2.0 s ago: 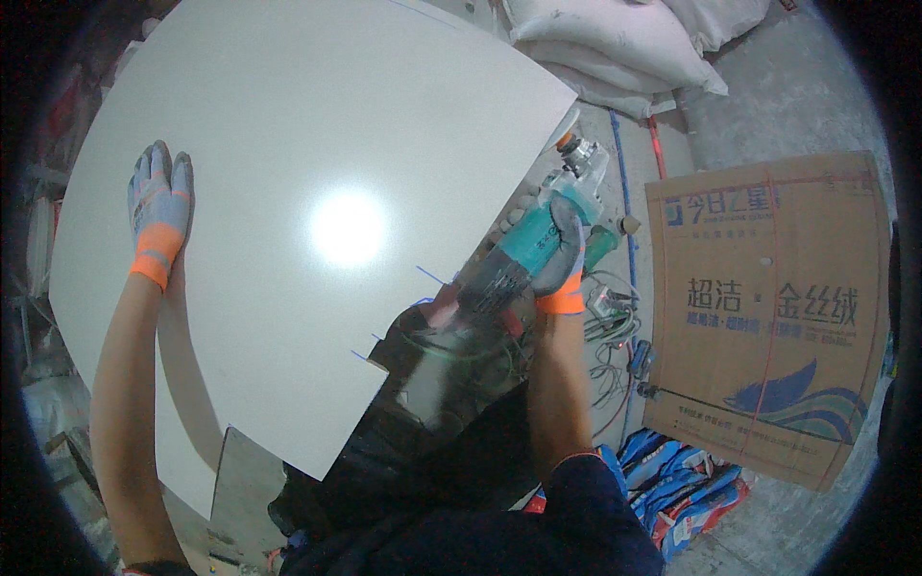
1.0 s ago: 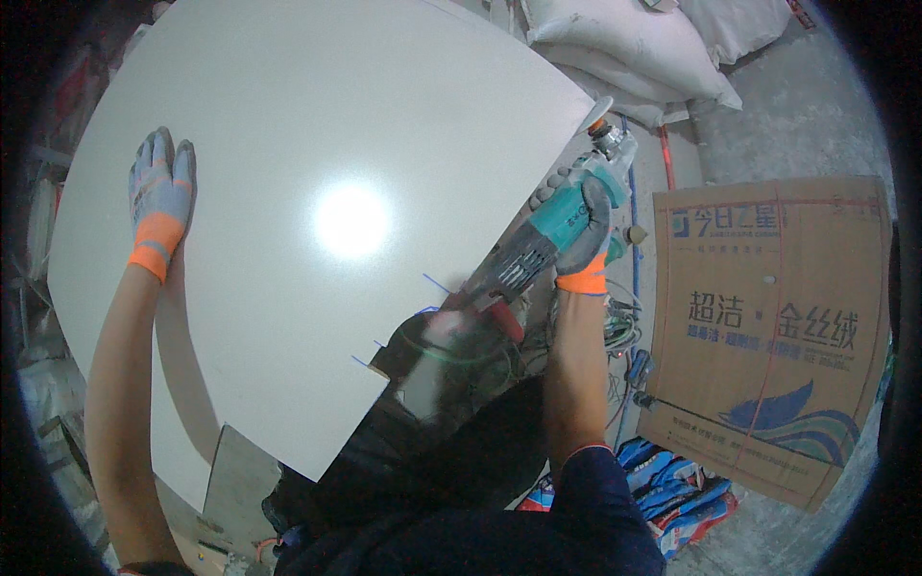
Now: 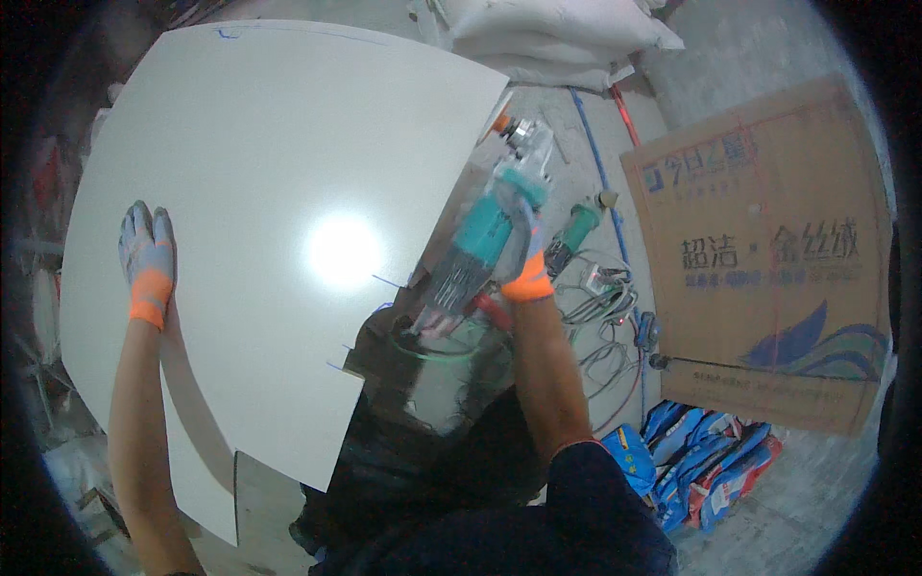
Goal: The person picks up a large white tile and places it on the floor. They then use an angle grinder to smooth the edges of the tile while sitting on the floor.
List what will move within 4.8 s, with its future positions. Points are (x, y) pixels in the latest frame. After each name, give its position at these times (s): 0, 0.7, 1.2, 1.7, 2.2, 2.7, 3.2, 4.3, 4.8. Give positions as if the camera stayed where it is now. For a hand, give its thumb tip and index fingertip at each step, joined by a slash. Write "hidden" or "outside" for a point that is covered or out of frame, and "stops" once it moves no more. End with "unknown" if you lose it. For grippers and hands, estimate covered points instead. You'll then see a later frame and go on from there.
teal angle grinder with orange polishing pad: (490, 219) (474, 249) (457, 318) (445, 343) (445, 341) (451, 339) (452, 344) (438, 347) (435, 343)
right hand: (519, 196)/(490, 183) (494, 239)/(470, 217) (473, 310)/(450, 281) (453, 340)/(449, 312) (450, 335)/(445, 315) (455, 335)/(445, 314) (455, 332)/(443, 318) (461, 334)/(432, 308) (444, 331)/(429, 309)

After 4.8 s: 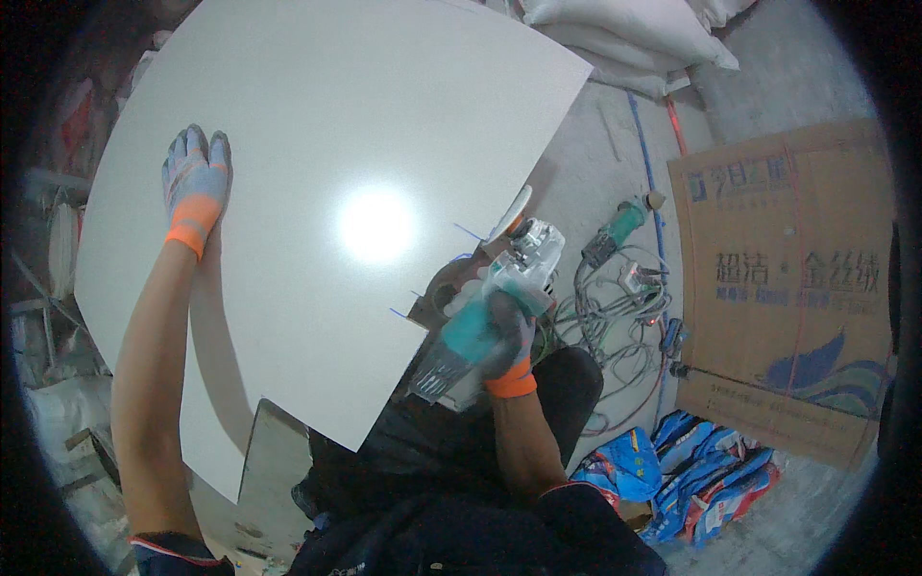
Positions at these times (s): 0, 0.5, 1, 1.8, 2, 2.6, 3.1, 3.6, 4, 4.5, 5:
teal angle grinder with orange polishing pad: (488, 310) (488, 315) (498, 313) (510, 301) (501, 311) (483, 337) (494, 296) (499, 290) (499, 286) (494, 298) (492, 306)
right hand: (501, 298)/(486, 275) (501, 308)/(487, 283) (508, 308)/(493, 278) (526, 287)/(507, 264) (515, 309)/(497, 280) (499, 324)/(472, 303) (515, 283)/(490, 262) (517, 281)/(493, 254) (511, 282)/(488, 256) (507, 290)/(491, 264) (503, 290)/(488, 264)

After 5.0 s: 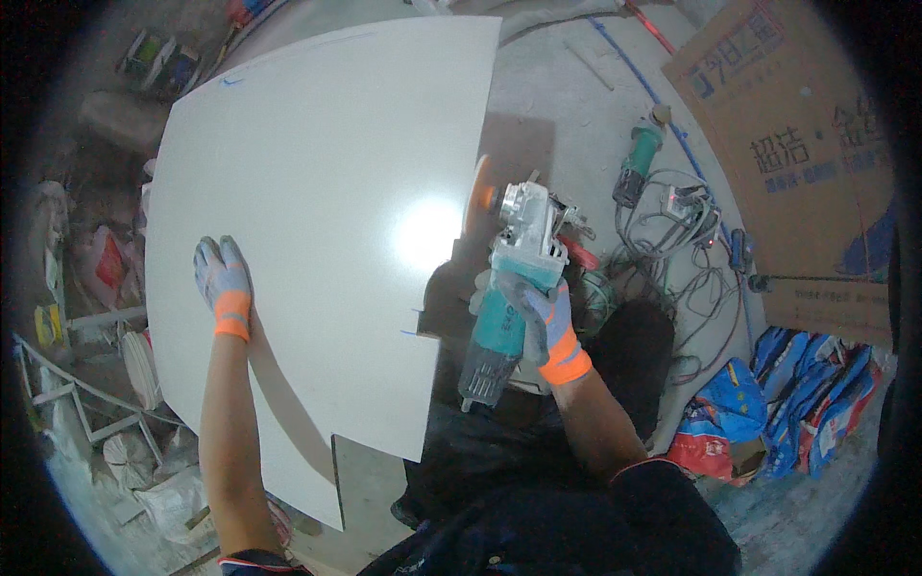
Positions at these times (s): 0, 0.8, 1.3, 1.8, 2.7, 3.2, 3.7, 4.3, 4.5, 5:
teal angle grinder with orange polishing pad: (509, 292) (511, 289) (519, 260) (520, 268) (522, 246) (522, 244) (519, 264) (523, 227) (522, 240) (514, 283)
right hand: (510, 274)/(494, 252) (535, 265)/(497, 256) (531, 229)/(507, 220) (561, 238)/(502, 228) (537, 211)/(509, 205) (546, 215)/(503, 208) (556, 237)/(501, 227) (542, 188)/(508, 186) (547, 200)/(505, 194) (518, 262)/(498, 245)

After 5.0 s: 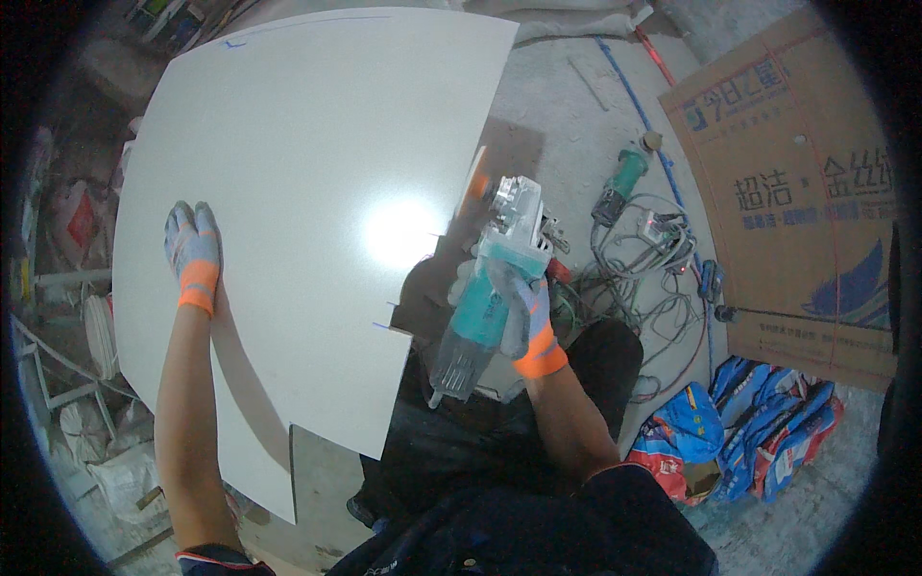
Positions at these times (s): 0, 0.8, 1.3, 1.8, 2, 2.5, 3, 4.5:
teal angle grinder with orange polishing pad: (491, 288) (490, 301) (500, 265) (498, 280) (499, 293) (502, 281) (500, 290) (501, 295)
right hand: (498, 267)/(478, 248) (524, 270)/(481, 258) (529, 230)/(490, 218) (528, 253)/(491, 238) (540, 258)/(492, 244) (524, 257)/(496, 245) (521, 267)/(492, 248) (518, 273)/(489, 256)

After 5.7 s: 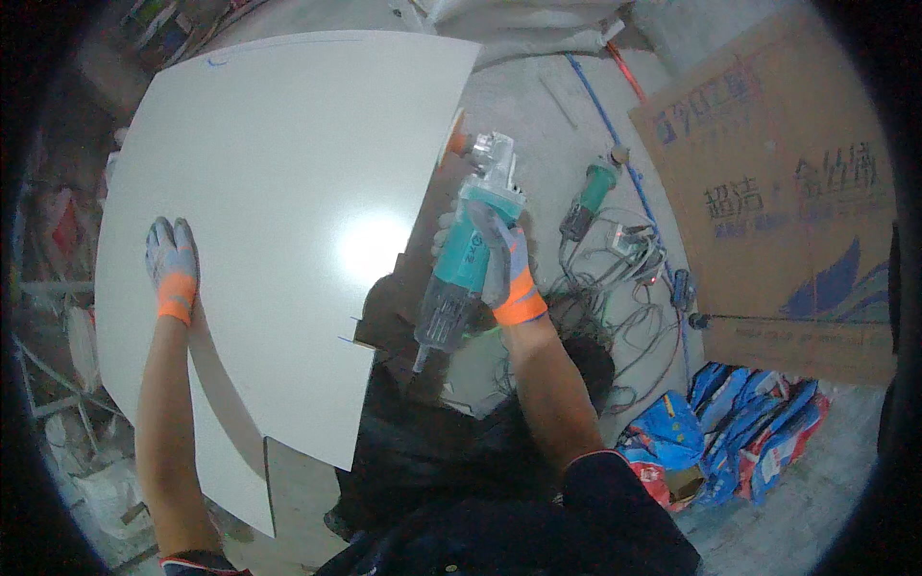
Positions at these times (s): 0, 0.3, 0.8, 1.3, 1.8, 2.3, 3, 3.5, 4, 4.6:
teal angle grinder with orange polishing pad: (468, 245) (455, 307) (458, 296) (473, 247) (458, 291) (459, 296) (460, 292) (466, 293) (486, 230) (503, 177)
right hand: (481, 213)/(455, 210) (458, 289)/(441, 273) (465, 275)/(447, 259) (496, 218)/(463, 210) (483, 267)/(447, 251) (490, 271)/(444, 256) (480, 265)/(452, 252) (485, 258)/(458, 251) (507, 185)/(475, 188) (523, 123)/(495, 138)

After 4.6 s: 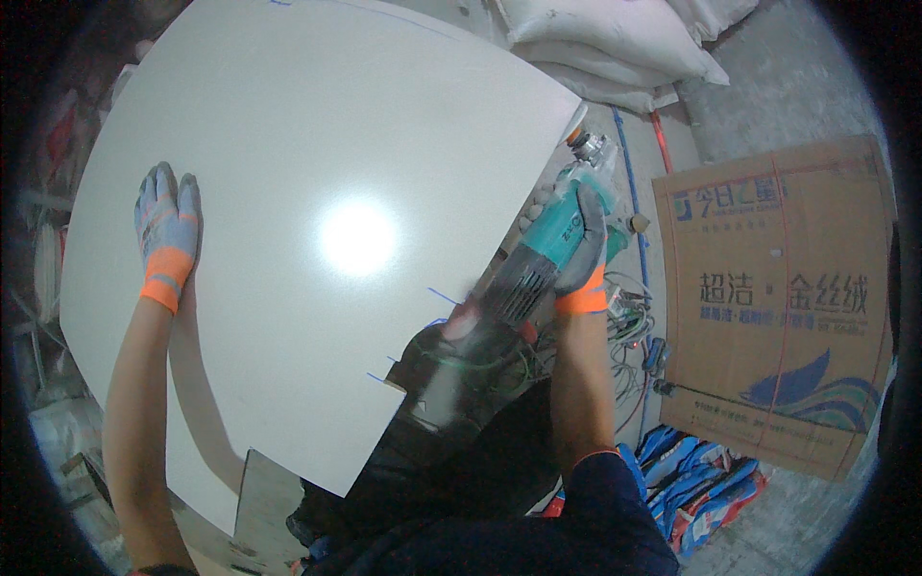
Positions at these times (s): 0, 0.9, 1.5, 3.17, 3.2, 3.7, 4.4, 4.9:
teal angle grinder with orange polishing pad: (555, 233) (563, 229) (566, 228) (544, 259) (546, 251) (521, 270) (511, 288) (509, 281)
right hand: (592, 189)/(557, 191) (598, 186)/(566, 184) (598, 188)/(563, 184) (575, 224)/(544, 215) (577, 214)/(546, 206) (552, 242)/(521, 226) (546, 252)/(517, 236) (544, 267)/(510, 249)

